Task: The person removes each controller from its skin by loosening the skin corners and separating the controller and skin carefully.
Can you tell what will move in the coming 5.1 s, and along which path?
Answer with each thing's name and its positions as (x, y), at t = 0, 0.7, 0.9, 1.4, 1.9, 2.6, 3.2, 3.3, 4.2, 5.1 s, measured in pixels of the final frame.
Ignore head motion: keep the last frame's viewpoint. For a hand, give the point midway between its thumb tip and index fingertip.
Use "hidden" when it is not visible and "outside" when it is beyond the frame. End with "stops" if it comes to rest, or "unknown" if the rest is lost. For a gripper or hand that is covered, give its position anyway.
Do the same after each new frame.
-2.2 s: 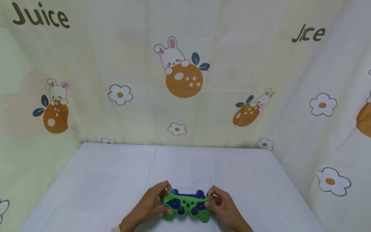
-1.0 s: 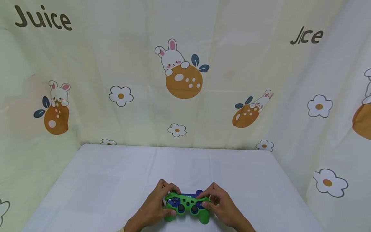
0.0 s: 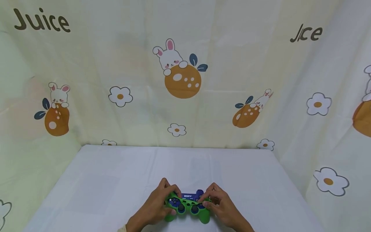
left hand: (185, 202) (183, 196) (182, 196) (180, 198) (179, 201) stops
right hand: (207, 198) (208, 195) (210, 198) (211, 200) (213, 203) (211, 200) stops

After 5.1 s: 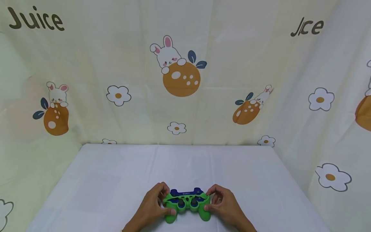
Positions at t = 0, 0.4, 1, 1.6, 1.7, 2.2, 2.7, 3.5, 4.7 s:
left hand: (179, 200) (179, 202) (179, 202) (187, 199) (187, 199) (189, 201) stops
right hand: (211, 198) (211, 199) (212, 200) (207, 196) (205, 196) (201, 199) stops

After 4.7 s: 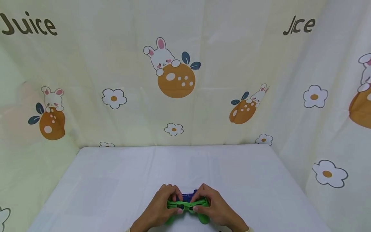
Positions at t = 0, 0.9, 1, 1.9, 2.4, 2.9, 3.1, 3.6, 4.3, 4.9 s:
left hand: (189, 203) (189, 203) (189, 203) (190, 206) (190, 206) (189, 208) stops

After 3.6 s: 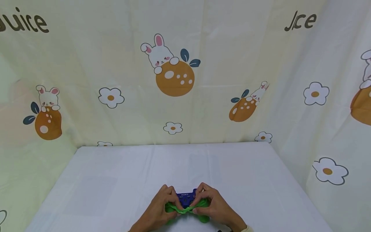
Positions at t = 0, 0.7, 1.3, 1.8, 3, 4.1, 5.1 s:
left hand: (188, 210) (189, 210) (188, 209) (191, 205) (193, 199) (182, 203) (182, 205)
right hand: (197, 205) (198, 206) (199, 207) (199, 205) (201, 199) (204, 200) (206, 205)

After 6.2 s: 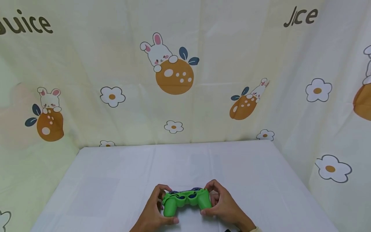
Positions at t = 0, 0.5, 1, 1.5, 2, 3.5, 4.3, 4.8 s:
right hand: (209, 197) (208, 199) (208, 202) (208, 198) (209, 200) (210, 202) (208, 205) (208, 206)

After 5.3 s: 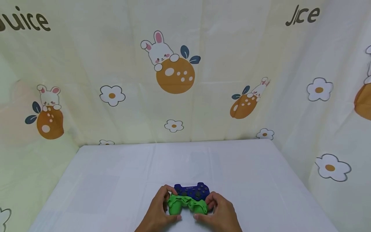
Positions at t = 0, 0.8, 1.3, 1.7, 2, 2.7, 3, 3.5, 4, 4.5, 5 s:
right hand: (205, 206) (197, 192) (188, 197) (186, 194) (188, 192) stops

